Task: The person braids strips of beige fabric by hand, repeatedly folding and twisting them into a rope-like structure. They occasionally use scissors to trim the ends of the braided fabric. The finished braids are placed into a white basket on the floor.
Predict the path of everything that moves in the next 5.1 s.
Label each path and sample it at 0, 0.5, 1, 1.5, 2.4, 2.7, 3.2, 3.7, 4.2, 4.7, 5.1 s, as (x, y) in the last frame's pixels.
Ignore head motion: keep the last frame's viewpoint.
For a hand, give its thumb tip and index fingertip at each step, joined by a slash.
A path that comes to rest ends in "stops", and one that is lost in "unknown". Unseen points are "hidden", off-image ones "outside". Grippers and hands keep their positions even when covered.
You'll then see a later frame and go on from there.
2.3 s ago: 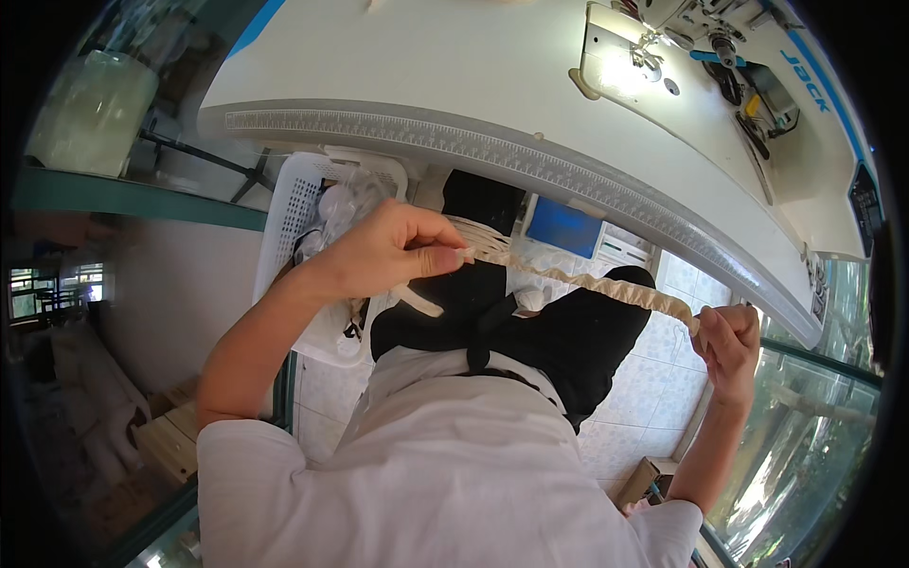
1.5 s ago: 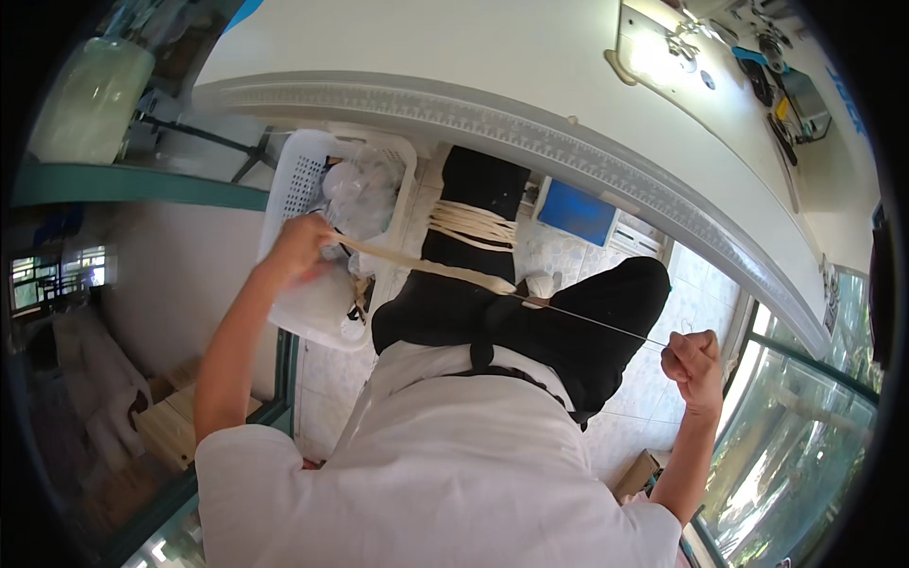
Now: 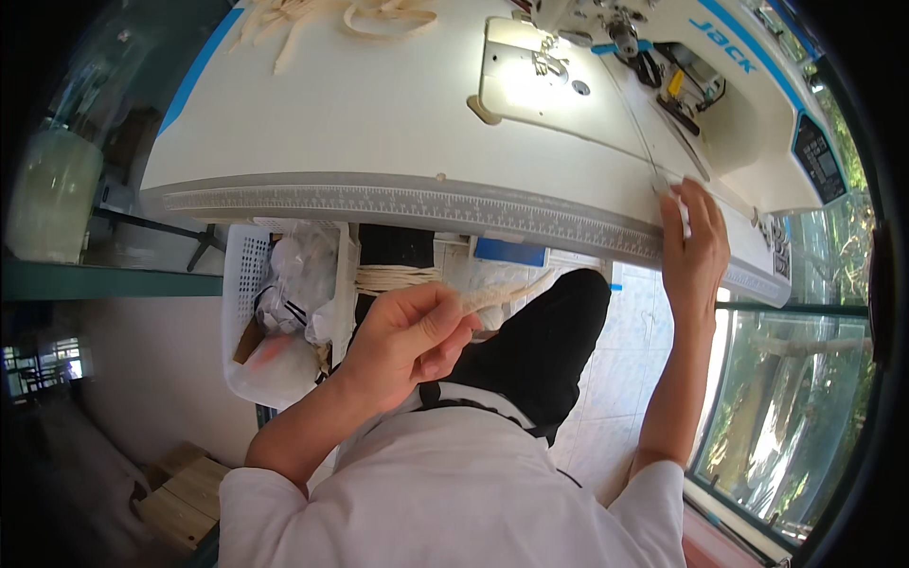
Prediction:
thin metal loop turner: (638, 125) (615, 97) (615, 97) (615, 97) (615, 97) (615, 97) (615, 97) (615, 97) (615, 97) (626, 133) (635, 170)
beige fabric strip: (483, 297) (549, 320) (544, 360) (512, 349) (460, 354) (539, 356) (434, 348) (312, 293) hidden hidden hidden
beige fabric strip: (294, 35) (294, 35) (294, 35) (294, 35) (294, 35) (294, 35) (294, 35) (294, 35) (294, 35) (351, 26) (352, 65)
left hand: (449, 302)/(468, 328) (522, 337)/(519, 358) (465, 384)/(449, 405) (405, 353)/(399, 372) (379, 359)/(366, 373) (374, 352)/(374, 360) (356, 341)/(363, 342) (204, 298)/(206, 292) (267, 74)/(257, 80) (365, 66)/(374, 67) (407, 156)/(426, 161)
right hand: (681, 204)/(684, 198) (595, 292)/(557, 302) (660, 308)/(647, 313) (645, 340)/(649, 347) (551, 353)/(546, 355) (568, 355)/(563, 357) (513, 353)/(515, 357) (474, 304)/(471, 298) (661, 128)/(660, 118) (620, 86)/(631, 92) (662, 273)/(660, 267)

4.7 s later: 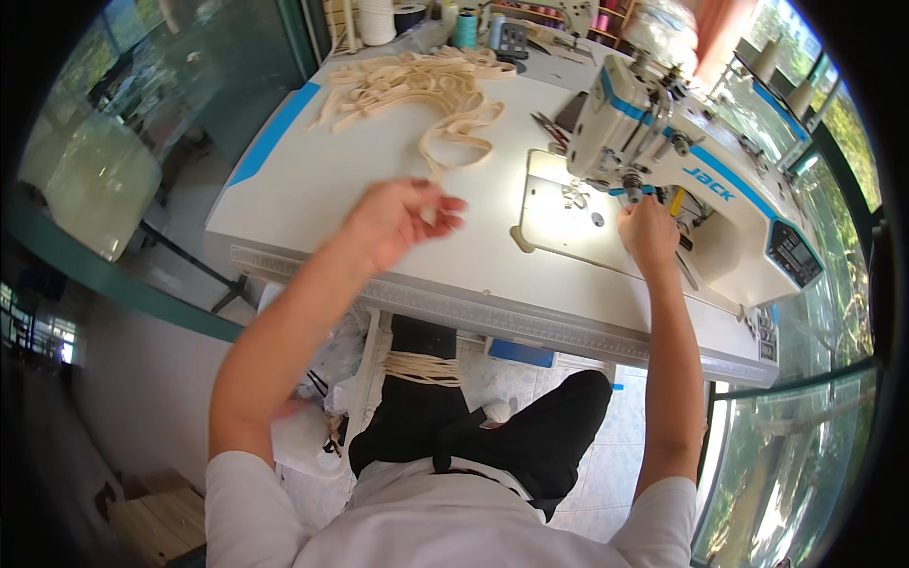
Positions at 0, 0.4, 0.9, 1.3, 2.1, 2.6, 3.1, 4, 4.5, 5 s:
thin metal loop turner: (629, 254) (633, 287) (522, 374) (522, 374) hidden hidden hidden hidden hidden hidden
beige fabric strip: (430, 153) (436, 195) (453, 208) (458, 212) (451, 258) (421, 275) (436, 313) (420, 377) (409, 385) (402, 383)
left hand: (434, 187)/(439, 189) (462, 273)/(476, 278) (482, 265)/(503, 266) (491, 272)/(511, 275) (470, 379)/(481, 378) (423, 448)/(433, 438) (434, 421)/(430, 425) (427, 408)/(421, 412) (289, 285)/(310, 297) (328, 276)/(336, 271)
right hand: (628, 210)/(637, 215) (650, 369)/(649, 364) (556, 458)/(550, 444) (554, 450)/(548, 438) (468, 421)/(463, 413) (419, 385)/(410, 397) (456, 406)/(449, 399) (421, 371)/(411, 374) (410, 389)/(402, 398) (405, 390)/(398, 408)

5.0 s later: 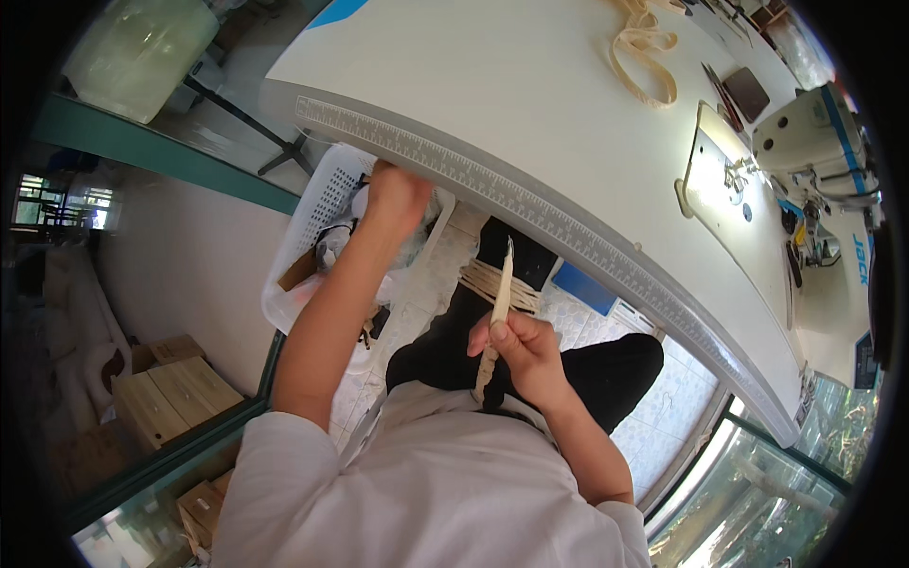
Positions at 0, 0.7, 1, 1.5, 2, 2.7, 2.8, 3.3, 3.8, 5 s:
beige fabric strip: (498, 319) (489, 303) (497, 273) (515, 285) (529, 309) (531, 300) (534, 302) (552, 306) (551, 305) (582, 300)
left hand: (423, 155)/(434, 150) (513, 235)/(517, 243) (500, 178)/(506, 194) (521, 194)/(529, 199) (549, 221)/(553, 233) (534, 189)/(558, 184) (541, 190)/(564, 177) (576, 207)/(591, 181) (580, 210)/(592, 180) (569, 488)/(601, 473)
right hand: (494, 324)/(476, 341) (517, 334)/(503, 318) (505, 384)/(519, 369) (524, 378)/(527, 396) (548, 395)/(545, 421) (522, 395)/(517, 416) (520, 395)/(515, 417) (529, 391)/(518, 417) (526, 392)/(516, 416) (608, 425)/(595, 454)

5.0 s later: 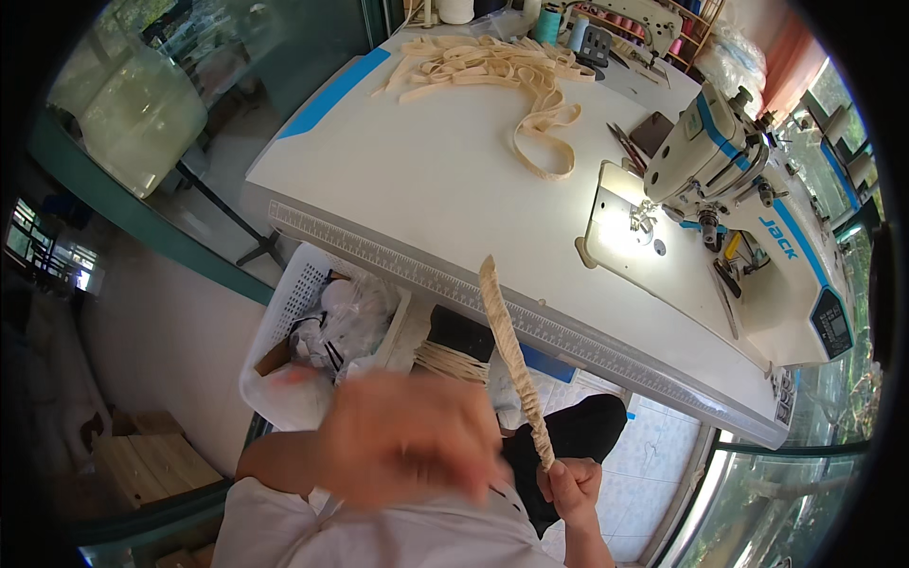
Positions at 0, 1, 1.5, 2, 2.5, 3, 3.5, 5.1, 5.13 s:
beige fabric strip: (514, 359) (500, 373) (484, 376) (479, 382) (461, 388) (478, 396) (481, 418) (501, 428) (501, 424)
left hand: (459, 475)/(488, 465) (472, 279)/(488, 288) (446, 264)/(457, 272) (431, 274)/(446, 290) (406, 286)/(420, 296) (369, 277)/(377, 279) (398, 356)/(393, 356) (403, 379)/(403, 378) (391, 369)/(392, 368)
right hand: (556, 464)/(552, 495) (540, 469)/(535, 501) (516, 473)/(515, 501) (527, 475)/(527, 503) (524, 479)/(528, 507) (553, 485)/(555, 515) (578, 469)/(577, 495) (614, 469)/(626, 493) (617, 469)/(629, 494)

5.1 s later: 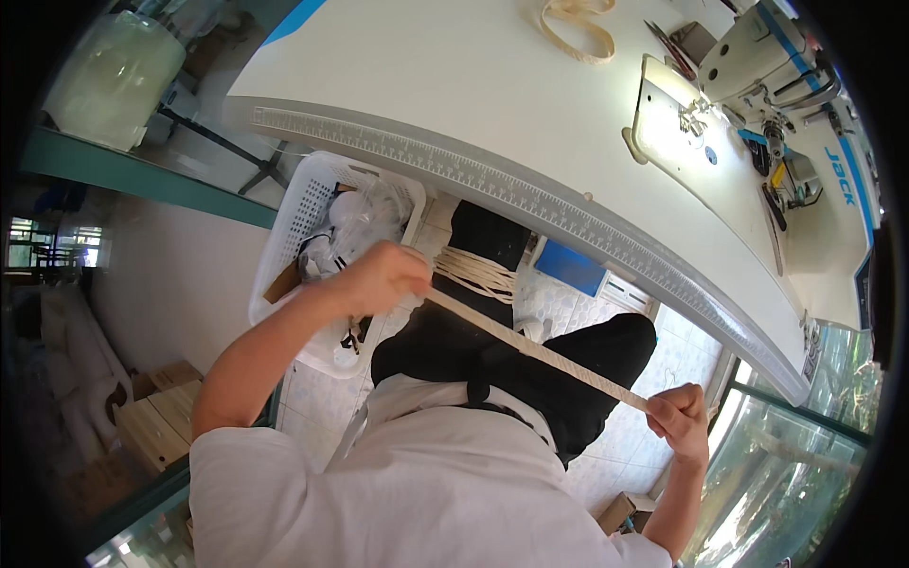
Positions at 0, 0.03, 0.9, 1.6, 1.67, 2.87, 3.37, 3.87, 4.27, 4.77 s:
thin metal loop turner: hidden hidden (610, 351) (771, 293) (755, 253) (728, 190) stops
beige fabric strip: (533, 348) (532, 344) (520, 309) (575, 350) (581, 349) (596, 390) (548, 409) (545, 353) (523, 365) (565, 379)
left hand: (419, 292)/(419, 292) (406, 281)/(406, 280) (496, 301)/(516, 298) (553, 351)/(549, 366) (565, 348)/(561, 364) (541, 398)/(516, 409) (445, 384)/(422, 399) (527, 347)/(525, 361) (487, 356)/(474, 360) (547, 387)/(560, 380)
right hand: (652, 402)/(660, 431) (655, 402)/(664, 432) (716, 409)/(723, 439) (761, 396)/(745, 429) (751, 347)/(743, 380) (691, 369)/(676, 375) (695, 425)/(687, 429) (566, 358)/(563, 342) (565, 383)/(562, 379) (585, 397)/(584, 398)

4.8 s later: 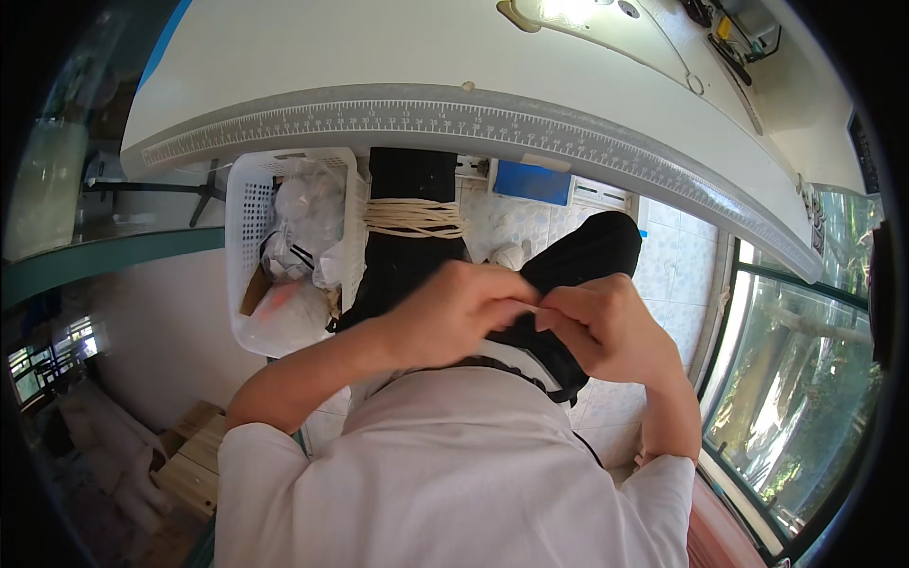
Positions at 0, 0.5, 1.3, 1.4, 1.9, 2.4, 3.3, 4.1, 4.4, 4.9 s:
thin metal loop turner: (665, 37) (665, 37) (676, 41) (699, 71) (621, 141) (559, 132) (583, 180) (564, 205) hidden hidden
beige fabric strip: (531, 307) (359, 220) hidden hidden hidden hidden hidden hidden hidden hidden
beige fabric strip: outside outside outside outside outside outside outside outside (415, 10) (435, 29)
left hand: (512, 321)/(526, 309) (213, 223)/(211, 226) outside outside (299, 36)/outside outside (535, 24)/(557, 33) (545, 82)/(556, 100) (481, 275)/(479, 270) (415, 343)/(413, 332)
right hand: (559, 322)/(558, 324) (518, 244)/(513, 237) (709, 98)/(715, 107) (729, 155)/(735, 160) (657, 254)/(644, 249) (611, 270)/(592, 255) (608, 313)/(591, 298) (600, 312)/(568, 308) (466, 312)/(456, 297) (404, 299)/(399, 317)

